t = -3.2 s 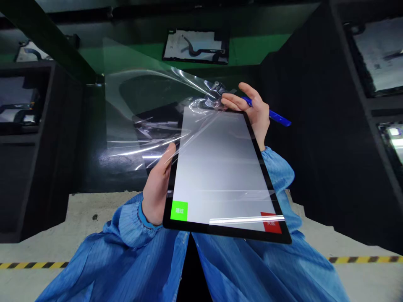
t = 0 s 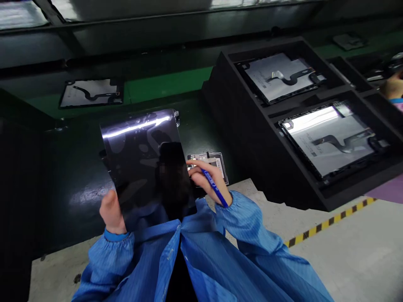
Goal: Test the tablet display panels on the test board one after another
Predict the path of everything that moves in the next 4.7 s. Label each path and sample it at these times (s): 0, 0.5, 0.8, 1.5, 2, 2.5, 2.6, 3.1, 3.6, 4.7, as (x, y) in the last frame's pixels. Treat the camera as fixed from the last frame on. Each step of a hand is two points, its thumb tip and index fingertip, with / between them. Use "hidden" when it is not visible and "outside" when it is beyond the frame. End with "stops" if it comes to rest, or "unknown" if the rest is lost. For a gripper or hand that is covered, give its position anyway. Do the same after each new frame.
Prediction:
tablet display panel: hidden (156, 235) (140, 205) (130, 195) (125, 196) (141, 188) (140, 187) (76, 57) (129, 71) (73, 93)
blue marker pen: (214, 187) (205, 166) (199, 163) (184, 176) (182, 180) (179, 131) (178, 131) (180, 127) (183, 128) (209, 165)
orange flex cable: hidden hidden (184, 159) (172, 173) (170, 176) (168, 172) (168, 172) (168, 172) (168, 172) (185, 157)
right hand: (191, 171)/(187, 167) (180, 169)/(178, 156) (178, 155)/(183, 145) (165, 175)/(172, 170) (162, 176)/(171, 173) (174, 129)/(166, 110) (173, 129)/(164, 111) (173, 121)/(167, 111) (178, 121)/(170, 112) (189, 161)/(202, 159)

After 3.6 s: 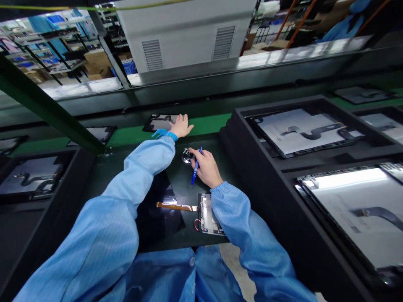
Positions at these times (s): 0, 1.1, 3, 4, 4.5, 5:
tablet display panel: (161, 123) (107, 148) stops
tablet display panel: (159, 211) hidden (160, 199) (168, 181) (168, 181) (167, 187)
blue marker pen: (196, 166) (216, 209) (193, 225) (185, 205) (186, 210) (179, 232)
orange flex cable: (176, 206) (195, 195) (182, 211) hidden hidden (193, 211)
right hand: (193, 159)/(187, 151) (196, 201)/(210, 201) (173, 214)/(186, 210) (163, 208)/(171, 204) (166, 211)/(173, 207) (164, 215)/(172, 215)

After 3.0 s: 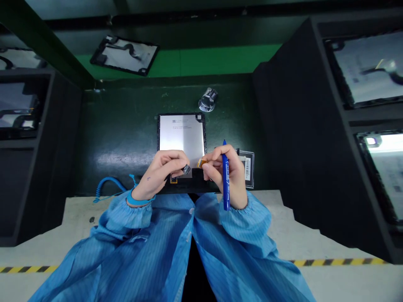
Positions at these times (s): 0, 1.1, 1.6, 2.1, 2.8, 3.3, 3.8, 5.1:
tablet display panel: (181, 147) (183, 130) (183, 130) (183, 135) (183, 144) (183, 143) (183, 144) (180, 150)
blue marker pen: (225, 175) (203, 156) (203, 161) (197, 181) (224, 178) (223, 179) (222, 180) (210, 185)
orange flex cable: (204, 162) hidden hidden (209, 162) (195, 164) (196, 167) (195, 169) (207, 152)
right hand: (200, 163)/(213, 160) (181, 157)/(187, 155) (183, 161)/(189, 158) (182, 165)/(189, 165) (194, 162)/(191, 169) (195, 164)/(197, 175) (195, 167)/(199, 177) (185, 168)/(193, 181)

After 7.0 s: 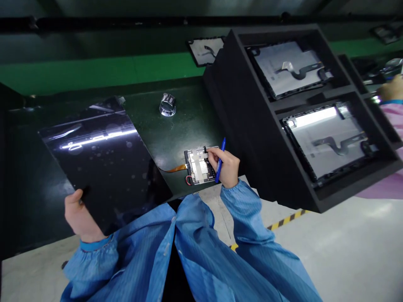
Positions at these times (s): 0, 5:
tablet display panel: (108, 166) (174, 181)
blue marker pen: (220, 160) (219, 187)
left hand: (87, 187)/(88, 187) (145, 202)/(152, 195)
right hand: (210, 152)/(205, 151) (167, 177)/(188, 188)

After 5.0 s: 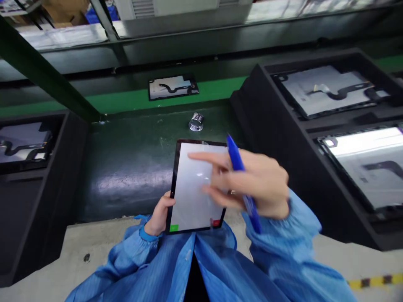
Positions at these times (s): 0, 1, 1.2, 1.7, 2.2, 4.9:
tablet display panel: (198, 186) (198, 188) (201, 186) (209, 187) (206, 188) (166, 175)
blue marker pen: (243, 183) (228, 130) (227, 131) (229, 131) (229, 130) (245, 175)
clear protective film: hidden (140, 160) (135, 151) (141, 150) (138, 152) hidden
left hand: (172, 200)/(178, 196) (168, 184)/(166, 170) (166, 181)/(160, 162) (170, 178)/(165, 158) (167, 175)/(170, 175) (141, 181)/(143, 181)
right hand: (201, 171)/(216, 182) (226, 122)/(209, 111) (227, 119)/(207, 115) (228, 117)/(208, 118) (228, 114)/(208, 117) (233, 168)/(228, 166)

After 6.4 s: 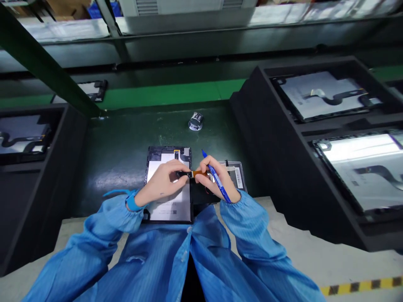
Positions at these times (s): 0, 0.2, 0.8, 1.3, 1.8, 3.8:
tablet display panel: (168, 185) (168, 184) (170, 186) (119, 85) (164, 76) (138, 84)
tablet display panel: (24, 136) (24, 136) (24, 136) (24, 136) (24, 136) outside
blue marker pen: (216, 177) (213, 178) (200, 127) (212, 123) (215, 126) (204, 174)
orange flex cable: (198, 174) (197, 175) (227, 162) (227, 162) (227, 162) (179, 172)
left hand: (184, 174)/(190, 173) (187, 178)/(188, 181) (156, 224)/(176, 192) (101, 91)/(99, 104) (200, 63)/(196, 58) outside
right hand: (194, 175)/(202, 172) (192, 178)/(200, 174) (196, 131)/(192, 110) (202, 121)/(201, 105) (211, 120)/(206, 114) (192, 174)/(187, 167)

